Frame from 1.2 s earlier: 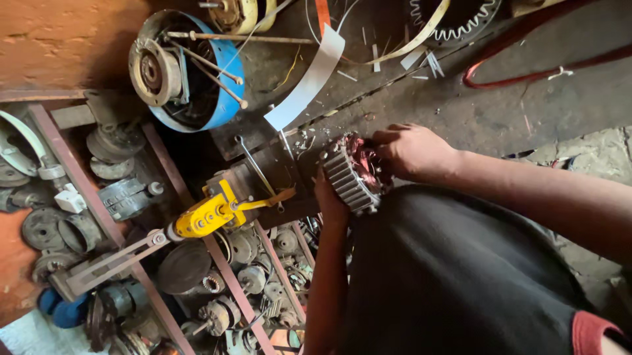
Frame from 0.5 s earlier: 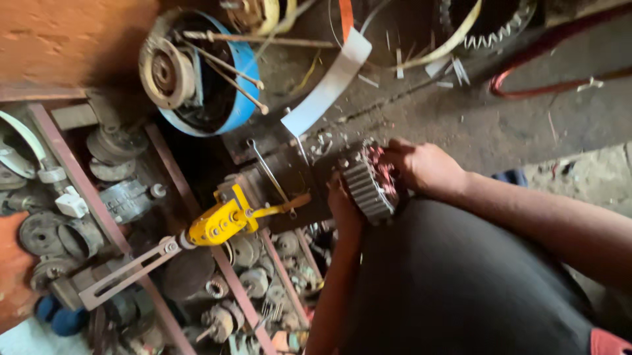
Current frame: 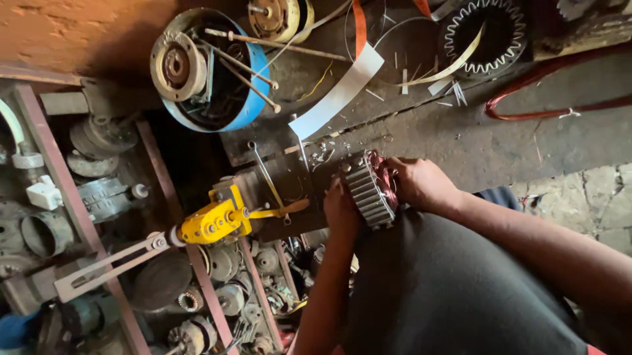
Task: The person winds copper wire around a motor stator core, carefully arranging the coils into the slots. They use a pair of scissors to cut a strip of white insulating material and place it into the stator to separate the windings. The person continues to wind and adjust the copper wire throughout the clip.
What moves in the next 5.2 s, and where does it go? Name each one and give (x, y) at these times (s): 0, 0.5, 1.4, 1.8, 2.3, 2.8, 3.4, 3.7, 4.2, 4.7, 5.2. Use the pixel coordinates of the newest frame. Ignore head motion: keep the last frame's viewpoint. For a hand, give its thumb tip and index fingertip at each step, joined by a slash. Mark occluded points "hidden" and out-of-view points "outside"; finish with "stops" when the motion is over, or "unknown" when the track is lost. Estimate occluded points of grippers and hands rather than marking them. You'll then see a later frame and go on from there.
stator core with copper windings: (370, 188) (371, 190) (376, 187) (377, 195) (384, 195) (383, 190) (381, 187) (386, 184) (406, 204) stops
long white insulating strip: (341, 96) (341, 96) (341, 96) (341, 96) (341, 96) (341, 96) (341, 96) (341, 96) (341, 96) (363, 72) (386, 49)
left hand: (348, 181)/(351, 176) (345, 177)/(343, 162) (362, 176)/(356, 174) (367, 170)/(359, 167) (367, 170)/(361, 160) (372, 163)/(365, 152) (341, 149)/(353, 150) (332, 151)/(350, 152) (325, 147)/(312, 134) (314, 102)/(301, 100) (329, 102)/(322, 92)
right hand: (389, 184)/(387, 167) (395, 179)/(396, 168) (398, 167)/(404, 159) (395, 178)/(396, 167) (401, 174)/(400, 165) (400, 173)/(400, 164) (599, 141)/(620, 124) outside outside outside (532, 226)/(504, 187)

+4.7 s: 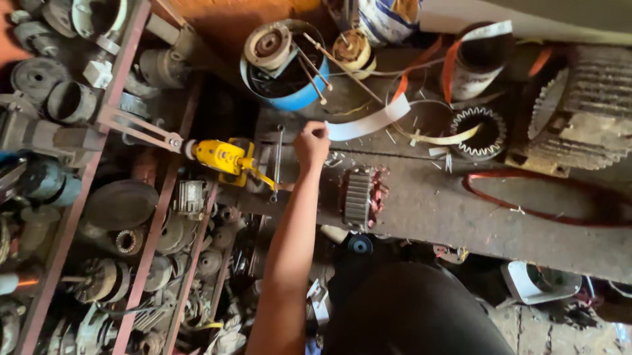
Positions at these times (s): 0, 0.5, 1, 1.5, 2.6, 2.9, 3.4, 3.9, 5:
long white insulating strip: (370, 122) (393, 98) (452, 108) (460, 129) (383, 181) (390, 139) (482, 116) (486, 126) (415, 173)
large metal scissors: hidden (447, 218) (405, 192) (402, 189) (416, 211) (412, 214) (409, 192) (409, 199) (605, 279)
left hand: (328, 129)/(320, 124) (342, 119)/(340, 112) (377, 131)/(371, 108) (375, 139)/(370, 119) (380, 132)/(379, 127) (357, 116)/(356, 110) (383, 139)/(380, 131) (389, 144)/(386, 137) (378, 157)/(378, 150)
right hand: (586, 253)/(608, 245) (443, 250)/(435, 226) (392, 231)/(396, 198) (392, 225)/(391, 193) (397, 225)/(402, 189) (401, 244)/(400, 209) (399, 230)/(397, 194) (397, 233)/(395, 198) (560, 296)/(591, 291)

